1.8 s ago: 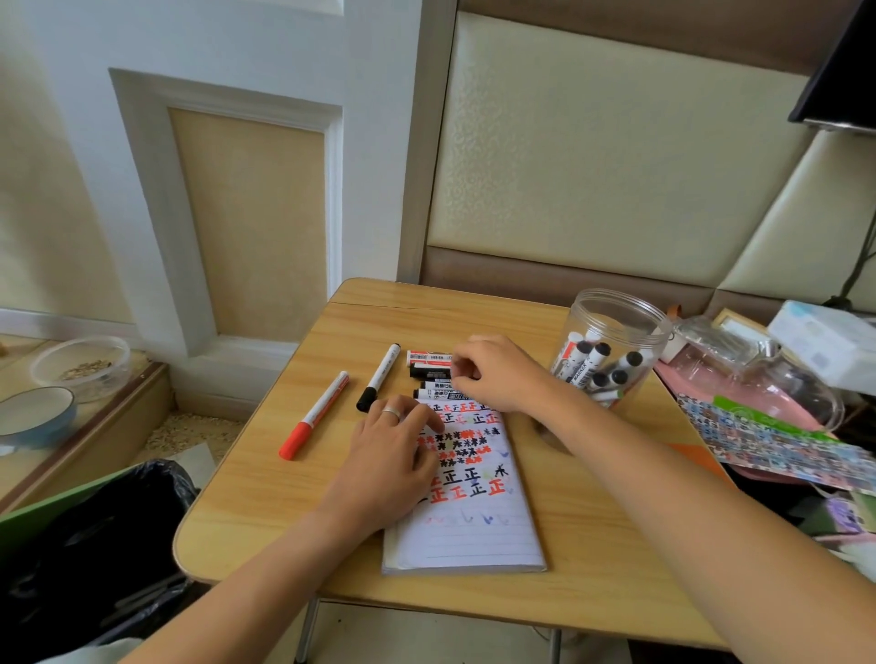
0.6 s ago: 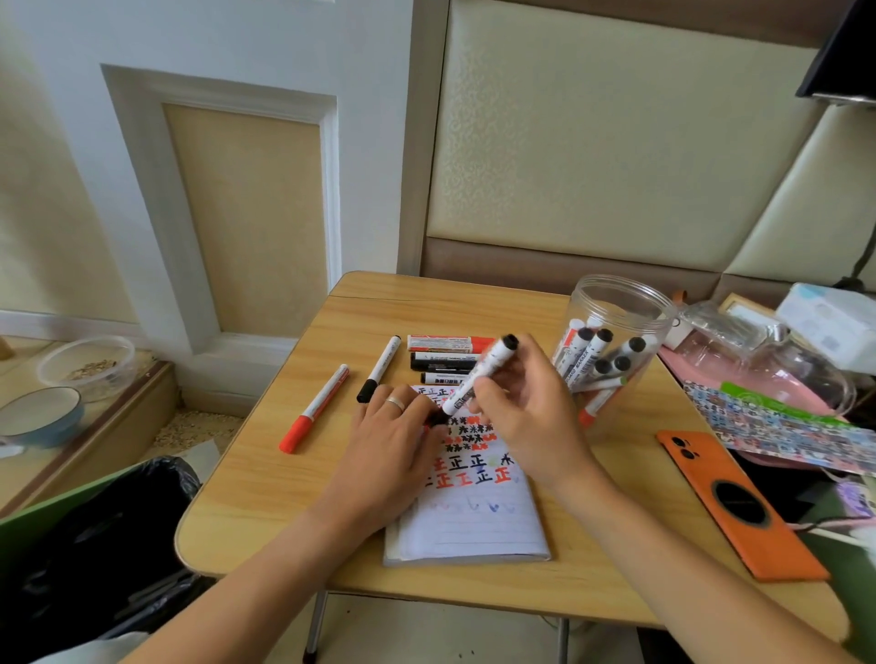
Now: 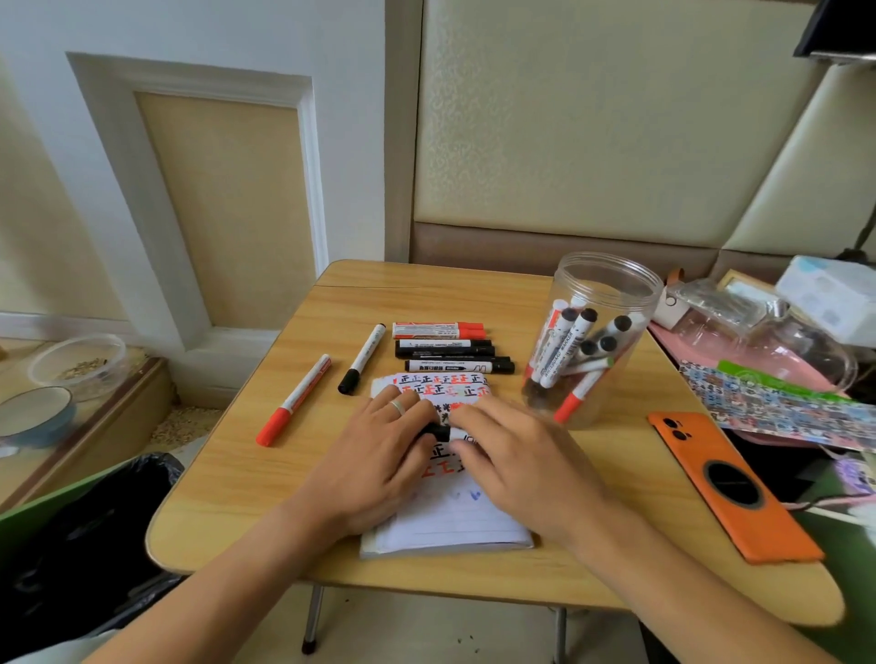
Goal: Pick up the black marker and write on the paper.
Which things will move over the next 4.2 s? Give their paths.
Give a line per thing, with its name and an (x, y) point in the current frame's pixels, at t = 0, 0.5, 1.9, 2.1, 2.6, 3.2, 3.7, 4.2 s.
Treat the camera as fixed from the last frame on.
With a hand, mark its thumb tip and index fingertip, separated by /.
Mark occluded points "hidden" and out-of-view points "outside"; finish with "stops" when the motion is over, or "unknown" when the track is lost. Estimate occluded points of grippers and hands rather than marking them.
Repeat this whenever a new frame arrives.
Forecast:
white marker with black cap: (463, 434) (462, 433) (552, 385) (579, 412) (568, 431) (560, 431) (564, 433) (569, 431)
left hand: (432, 428)/(432, 438) (440, 421)/(432, 438) (435, 458)/(487, 429) (442, 455)/(486, 438) (475, 502)/(480, 441) (474, 502)/(480, 444) (473, 494)/(481, 440) (473, 485)/(478, 441)
right hand: (453, 439)/(454, 427) (446, 435)/(450, 426) (514, 409)/(505, 395) (535, 402)/(532, 411) (505, 429)/(523, 446) (500, 436)/(521, 450) (504, 436)/(526, 451) (510, 438)/(527, 447)

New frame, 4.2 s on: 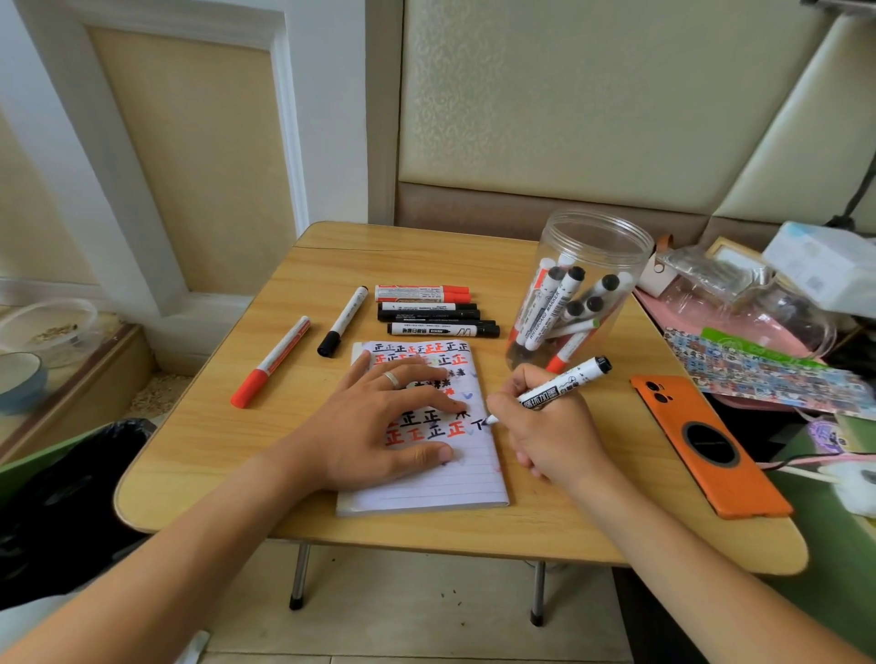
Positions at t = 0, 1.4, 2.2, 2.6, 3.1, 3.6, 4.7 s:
white marker with black cap: (552, 390) (547, 391) (512, 383) (481, 384) (458, 386) (444, 393) (599, 203)
left hand: (454, 444)/(461, 402) (452, 444)/(462, 401) (403, 398)/(405, 379) (405, 388)/(417, 380) (425, 394)/(426, 386) (425, 395)/(422, 391) (423, 397)/(427, 381)
right hand: (493, 400)/(509, 408) (488, 406)/(508, 415) (478, 374)/(471, 378) (457, 375)/(459, 382) (467, 380)/(466, 377) (440, 398)/(447, 387) (638, 152)/(639, 151)

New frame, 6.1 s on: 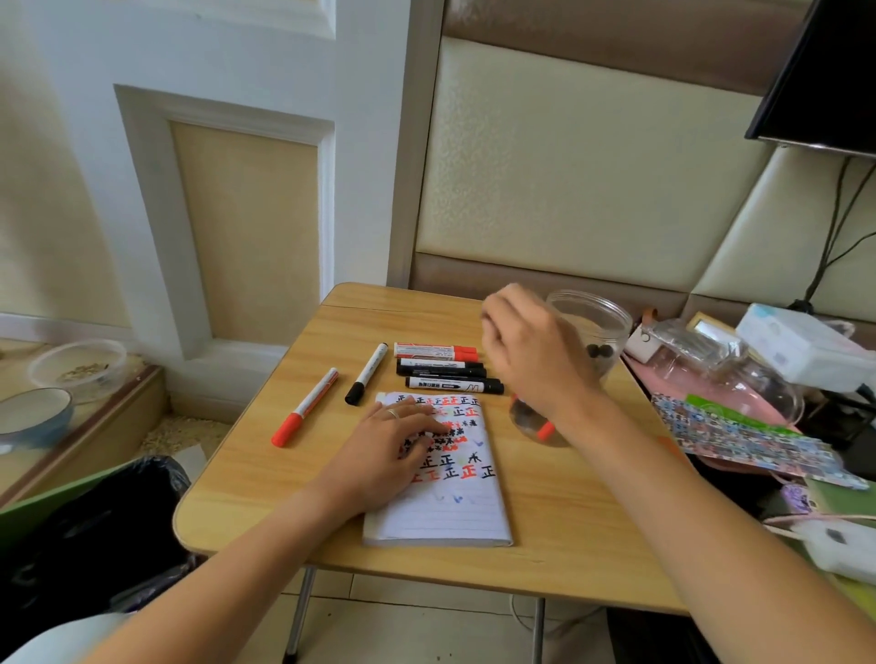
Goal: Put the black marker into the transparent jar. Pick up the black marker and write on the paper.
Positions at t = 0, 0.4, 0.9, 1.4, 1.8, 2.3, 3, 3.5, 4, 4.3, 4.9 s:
white whiteboard marker with black cap: (453, 385) (453, 385) (431, 372) (471, 409) (470, 434) (455, 436) (484, 416) (492, 405) (466, 455) stops
left hand: (428, 435)/(449, 420) (425, 436)/(447, 417) (423, 434)/(436, 416) (427, 425)/(429, 424) (429, 428)/(430, 431) (418, 430)/(422, 440) (422, 435)/(422, 424) (418, 439)/(431, 410) (412, 438)/(427, 416) (410, 437)/(428, 412) (411, 437)/(438, 420)
right hand: (493, 317)/(491, 319) (483, 376)/(467, 371) (455, 377)/(455, 367) (470, 388)/(466, 402) (478, 431)/(477, 434) (434, 440)/(433, 429) (475, 419)/(472, 410) (459, 424)/(448, 398) (422, 460)/(428, 471) stops

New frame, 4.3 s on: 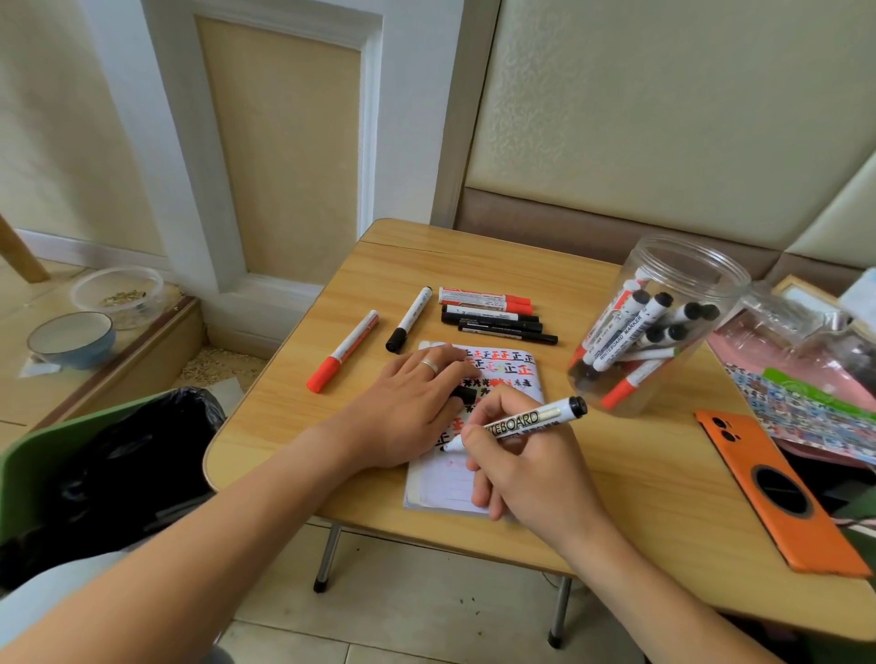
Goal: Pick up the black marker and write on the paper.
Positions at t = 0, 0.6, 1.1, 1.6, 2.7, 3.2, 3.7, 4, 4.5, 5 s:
white whiteboard marker with black cap: (519, 423) (523, 424) (527, 423) (521, 427) (579, 386) (572, 383) (534, 382) (526, 379) (509, 389) (505, 388)
left hand: (458, 394)/(478, 368) (459, 394)/(490, 377) (459, 394)/(491, 377) (456, 394)/(468, 377) (460, 386)/(465, 380) (463, 376)/(471, 378) (470, 388)/(472, 382) (473, 385)/(469, 383) (476, 385)/(481, 372) (469, 377)/(471, 377)
right hand: (470, 426)/(477, 440) (473, 425)/(482, 439) (476, 426)/(484, 442) (471, 430)/(478, 442) (524, 378)/(527, 389) (519, 374)/(520, 382) (524, 350)/(493, 371) (545, 360)/(544, 358) (503, 398)/(509, 386) (502, 390)/(507, 388)

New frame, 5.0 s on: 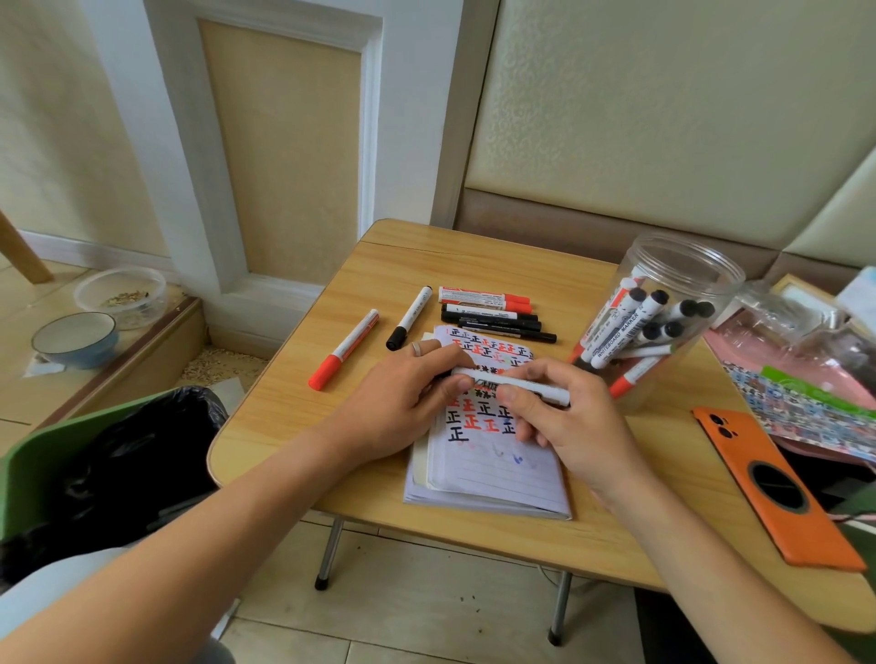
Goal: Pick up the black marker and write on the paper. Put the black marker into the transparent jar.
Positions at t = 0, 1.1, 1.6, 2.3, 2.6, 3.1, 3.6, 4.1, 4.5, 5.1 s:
white whiteboard marker with black cap: (504, 385) (700, 215) hidden hidden hidden hidden hidden hidden hidden hidden
slim black marker: (506, 330) (506, 330) (506, 330) (506, 330) (493, 336) (519, 326) (528, 372) (507, 395) (501, 393) (498, 396)
left hand: (468, 374)/(470, 374) (456, 399)/(476, 367) (456, 400)/(475, 370) (455, 398)/(473, 368) (457, 397)/(475, 367) (472, 385)/(471, 366) (472, 384)/(473, 381) (464, 402)/(475, 393) (475, 377)/(466, 395) (475, 381)/(465, 397)
right hand: (500, 386)/(506, 385) (732, 193)/(734, 163) (637, 246)/(653, 305) (534, 324)/(515, 311) (524, 332)/(509, 326) (505, 338)/(511, 327) (536, 367)/(547, 365) (493, 391)/(491, 393) (485, 390)/(481, 382) (478, 396)/(486, 389)

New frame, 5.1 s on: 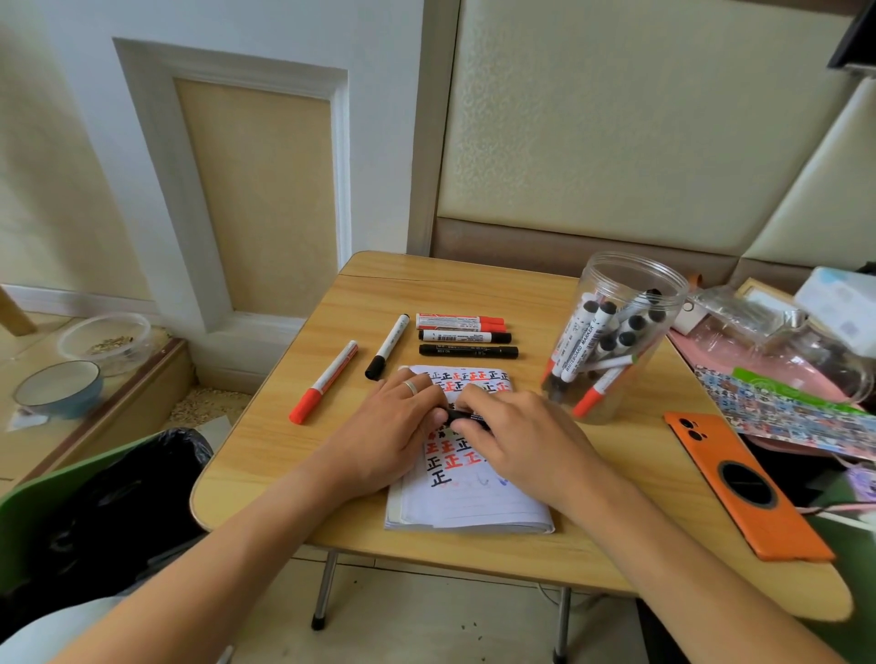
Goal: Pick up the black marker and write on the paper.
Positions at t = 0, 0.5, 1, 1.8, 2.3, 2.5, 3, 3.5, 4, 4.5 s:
slim black marker: (469, 416) (472, 413) (503, 412) (514, 425) (502, 436) stops
left hand: (448, 404)/(443, 420) (446, 404)/(443, 418) (443, 425)/(438, 398) (450, 423)/(447, 385) stops
right hand: (452, 418)/(461, 410) (459, 415)/(461, 399) (509, 395)/(486, 375) (460, 435)/(477, 444) (450, 447)/(470, 455) (453, 448)/(473, 455) (454, 451)/(474, 458) stops

